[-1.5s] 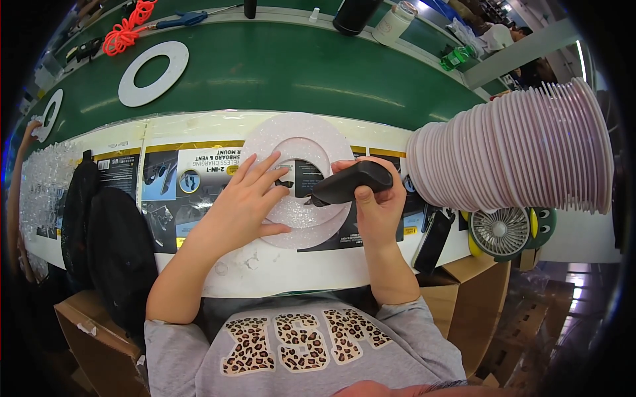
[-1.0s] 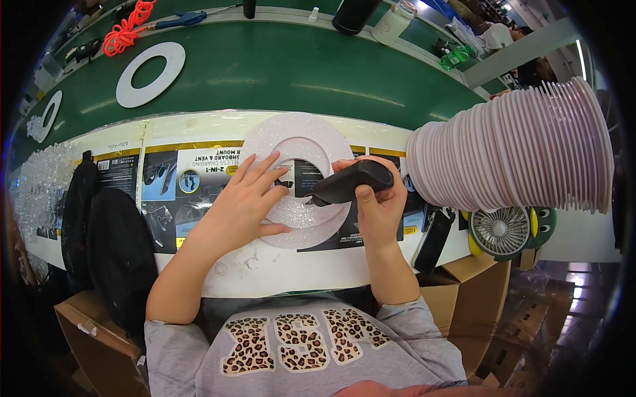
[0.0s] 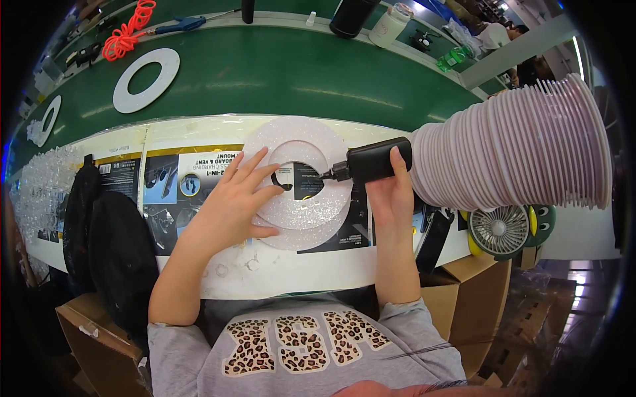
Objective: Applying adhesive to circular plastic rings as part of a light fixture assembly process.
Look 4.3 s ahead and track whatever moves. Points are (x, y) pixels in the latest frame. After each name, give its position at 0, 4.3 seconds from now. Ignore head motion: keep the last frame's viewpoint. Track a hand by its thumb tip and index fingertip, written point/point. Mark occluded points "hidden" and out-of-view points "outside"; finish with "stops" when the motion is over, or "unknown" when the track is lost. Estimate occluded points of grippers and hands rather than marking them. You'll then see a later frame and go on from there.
black glue bottle: (374, 161) (371, 183)
right hand: (397, 149)/(387, 142) (375, 167)/(387, 170)

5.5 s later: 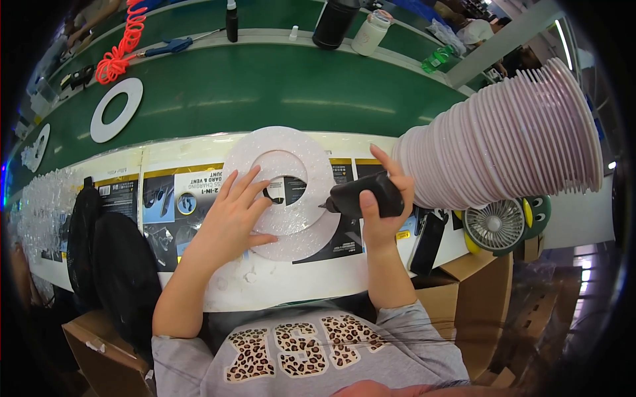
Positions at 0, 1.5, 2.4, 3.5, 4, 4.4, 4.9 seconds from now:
black glue bottle: (365, 198) (345, 240) (341, 225) (339, 216) (344, 210) stops
left hand: (272, 238)/(267, 209) (256, 240)/(258, 210) (259, 241)/(262, 207) (267, 246)/(267, 217) stops
right hand: (359, 191)/(381, 183) (321, 257)/(356, 234) (320, 231)/(353, 208) (324, 219)/(350, 196) (338, 208)/(361, 194) stops

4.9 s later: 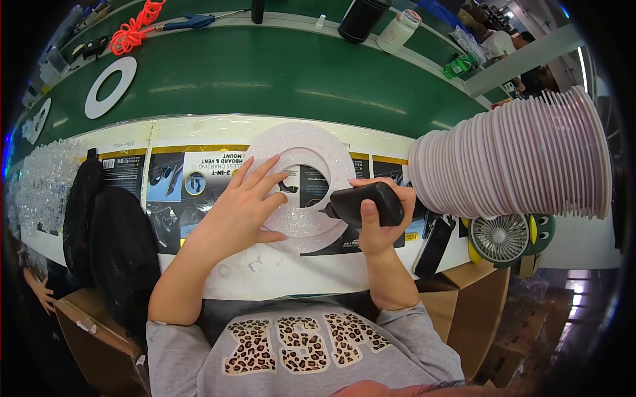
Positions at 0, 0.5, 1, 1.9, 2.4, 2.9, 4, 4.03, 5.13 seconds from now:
black glue bottle: (365, 205) (364, 202) (363, 213) (348, 209) (348, 208) (349, 207) (353, 211) (354, 211) (366, 204)
right hand: (361, 201)/(381, 190) (355, 199)/(377, 188) (365, 216)/(388, 198) (353, 208)/(368, 192) (354, 208)/(368, 193) (350, 206)/(368, 193) (350, 208)/(365, 196) (349, 208)/(366, 196) (370, 200)/(382, 189)

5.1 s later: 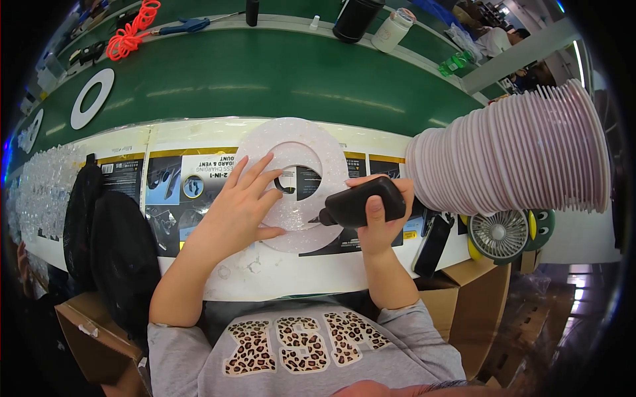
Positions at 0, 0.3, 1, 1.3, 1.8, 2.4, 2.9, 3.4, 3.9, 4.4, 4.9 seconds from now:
black glue bottle: (363, 203) (380, 190) (372, 191) (371, 189) (374, 188) (375, 187) (387, 178) (377, 171) (374, 170) (373, 169) (371, 178)
white glittery plastic ring: hidden hidden hidden hidden (290, 171) (289, 171) (290, 171) (284, 173) (232, 72) stops
right hand: (367, 199)/(378, 188) (386, 178)/(396, 176) (372, 177)/(385, 175) (371, 178)/(383, 174) (373, 174)/(384, 173) (374, 173)/(384, 172) (405, 155)/(401, 161) (398, 148)/(381, 144) (397, 148)/(381, 143) (395, 153)/(382, 142) (396, 154)/(382, 150)

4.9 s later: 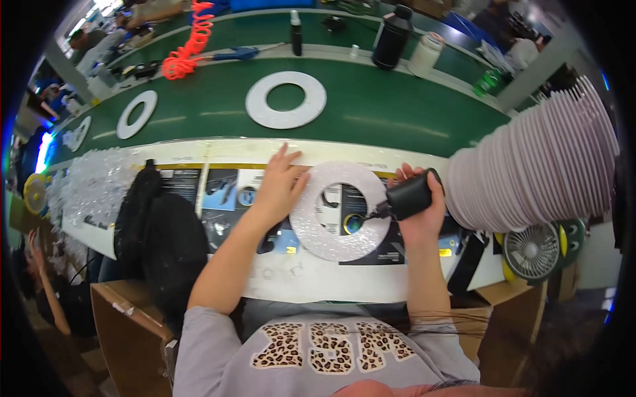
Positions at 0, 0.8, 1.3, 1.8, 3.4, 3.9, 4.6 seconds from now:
black glue bottle: (408, 197) (412, 211) (413, 220) (396, 229) (346, 218) (347, 219) (338, 233)
left hand: (306, 177)/(306, 170) (307, 170)/(306, 165) (304, 166)/(304, 161) (306, 164)/(304, 161) (310, 166)/(309, 164) stops
right hand: (431, 174)/(419, 171) (436, 195)/(416, 195) (431, 201)/(413, 201) (415, 212)/(399, 210) (335, 214)/(342, 194) (336, 215)/(344, 194) (324, 232)/(331, 211)

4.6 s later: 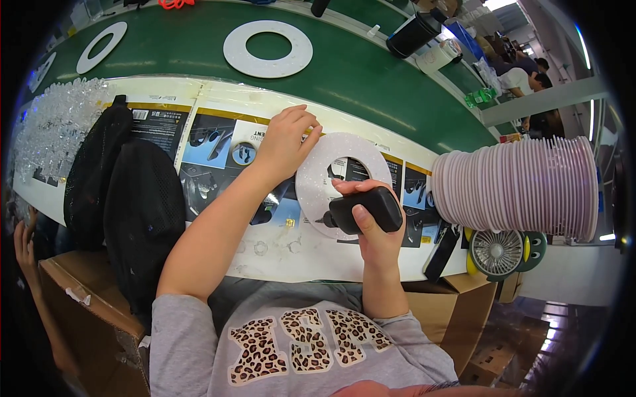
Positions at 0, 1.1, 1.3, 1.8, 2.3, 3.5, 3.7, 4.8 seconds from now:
black glue bottle: (365, 211) (395, 212) (398, 213) (395, 216) (396, 215) (386, 229) (387, 227) (424, 240)
right hand: (352, 209)/(357, 186) (392, 207)/(399, 185) (395, 208)/(402, 186) (392, 209)/(397, 189) (392, 209)/(396, 188) (375, 226)/(379, 204) (377, 225)/(381, 203) (416, 236)/(422, 214)

